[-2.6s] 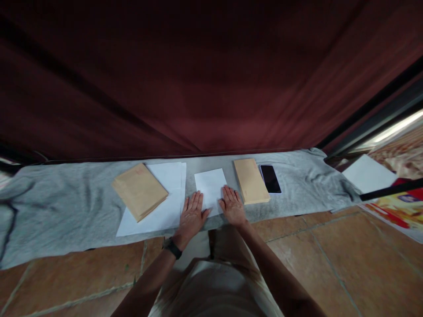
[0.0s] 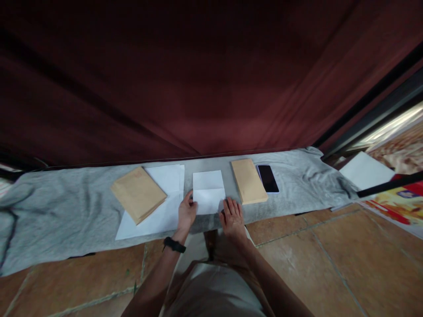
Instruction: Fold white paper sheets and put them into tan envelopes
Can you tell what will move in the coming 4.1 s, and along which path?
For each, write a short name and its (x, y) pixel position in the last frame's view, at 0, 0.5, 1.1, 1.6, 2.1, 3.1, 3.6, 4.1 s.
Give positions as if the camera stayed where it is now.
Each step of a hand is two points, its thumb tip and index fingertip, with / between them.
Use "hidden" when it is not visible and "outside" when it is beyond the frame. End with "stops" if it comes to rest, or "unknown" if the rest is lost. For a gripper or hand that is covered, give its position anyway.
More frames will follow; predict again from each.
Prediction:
left hand: (196, 204)/(194, 192) (197, 205)/(194, 195) (221, 196)/(221, 185) (210, 187)/(210, 177) (219, 184)/(221, 176) (208, 207)/(207, 194) stops
right hand: (222, 215)/(223, 202) (215, 204)/(215, 193) (216, 206)/(215, 194) (215, 204)/(215, 193) (214, 204)/(215, 192) (213, 204)/(216, 192) (207, 198)/(208, 190) (214, 192)/(214, 182)

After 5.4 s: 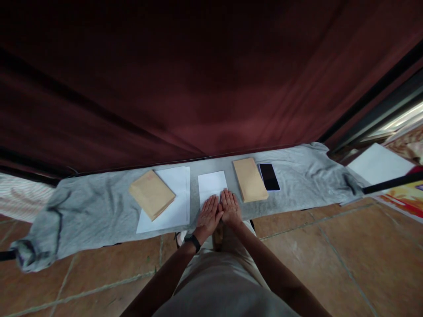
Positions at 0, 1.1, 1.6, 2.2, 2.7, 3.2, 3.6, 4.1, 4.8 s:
left hand: (221, 213)/(219, 198) (222, 206)/(221, 193) (211, 204)/(210, 192) (211, 204)/(210, 192) (217, 195)/(221, 185) (213, 184)/(214, 173) (214, 204)/(215, 192) (214, 217)/(219, 206) (214, 224)/(215, 210)
right hand: (221, 205)/(223, 191) (227, 211)/(230, 198) (221, 206)/(222, 194) (218, 201)/(220, 190) (219, 201)/(221, 189) (219, 201)/(221, 189) (219, 198)/(219, 188) (217, 184)/(217, 176) (216, 210)/(218, 197)

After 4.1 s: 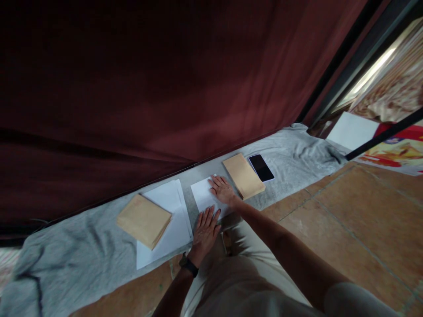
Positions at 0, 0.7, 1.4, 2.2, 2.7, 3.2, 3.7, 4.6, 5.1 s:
folded white paper sheet: (210, 199) (211, 198) (211, 199) (209, 203) (205, 191) (209, 196) (209, 203) (209, 202) (211, 208)
left hand: (218, 225)/(220, 211) (219, 232)/(217, 218) (204, 226)/(200, 215) (202, 202)/(199, 202) (198, 194)/(197, 190) (195, 208)/(201, 200) (206, 226)/(212, 219) (204, 222)/(207, 217) (201, 235)/(214, 222)
right hand: (212, 190)/(209, 181) (218, 217)/(216, 203) (232, 219)/(228, 206) (223, 196)/(220, 191) (218, 188)/(217, 186) (223, 196)/(219, 192) (230, 214)/(224, 213) (227, 206)/(222, 208) (214, 215)/(207, 212)

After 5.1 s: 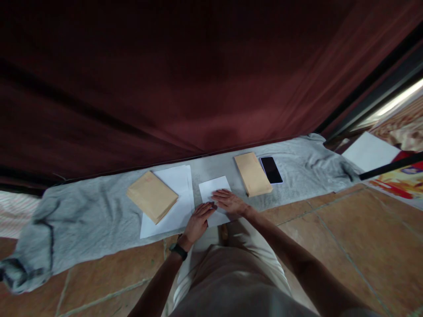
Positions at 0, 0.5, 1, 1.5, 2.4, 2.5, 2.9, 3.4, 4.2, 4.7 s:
folded white paper sheet: (217, 197) (216, 194) (216, 191) stops
left hand: (203, 220)/(218, 210) (207, 213)/(214, 208) (207, 202)/(208, 207) (206, 198)/(205, 204) (205, 195)/(203, 197) (205, 194)/(203, 196) (205, 192)/(202, 194) (220, 201)/(218, 191) (218, 204)/(218, 191) (217, 201)/(215, 190)
right hand: (219, 204)/(212, 200) (225, 187)/(217, 184) (232, 197)/(231, 200) (232, 191)/(231, 192) (231, 188)/(231, 190) (230, 187)/(231, 189) (229, 185)/(230, 187) (229, 186)/(231, 185) (217, 192)/(216, 183) (220, 191)/(221, 180)

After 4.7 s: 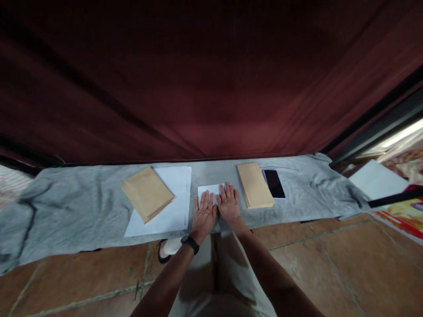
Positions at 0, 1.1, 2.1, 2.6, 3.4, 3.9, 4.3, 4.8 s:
left hand: (214, 208)/(213, 195) (214, 204)/(211, 194) (212, 199)/(212, 188) (212, 199)/(212, 188) (219, 207)/(219, 193) (220, 218)/(215, 200) (213, 218)/(213, 200) (214, 221)/(205, 203)
right hand: (219, 197)/(221, 186) (219, 197)/(222, 186) (223, 196)/(224, 186) (217, 197)/(217, 187) (223, 196)/(223, 185) (224, 198)/(224, 187) (211, 215)/(212, 200) (221, 216)/(225, 199)

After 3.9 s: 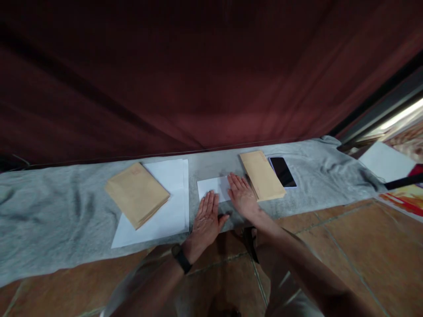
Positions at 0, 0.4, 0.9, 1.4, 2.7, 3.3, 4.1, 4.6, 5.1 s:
folded white paper sheet: (215, 189) (217, 189) (216, 189) (216, 190) (224, 186) (220, 185) (221, 192) stops
left hand: (226, 216)/(218, 195) (217, 216)/(215, 196) (219, 219)/(207, 199) (210, 206)/(205, 193) (211, 186)/(213, 185) (207, 190)/(205, 180) (205, 190)/(203, 177) (206, 191)/(202, 178) (230, 199)/(223, 184)
right hand: (228, 192)/(226, 179) (215, 213)/(214, 195) (227, 213)/(229, 194) (225, 208)/(226, 191) (220, 198)/(217, 183) (233, 187)/(233, 185) (218, 201)/(216, 188) (219, 197)/(218, 185) (224, 201)/(220, 186)

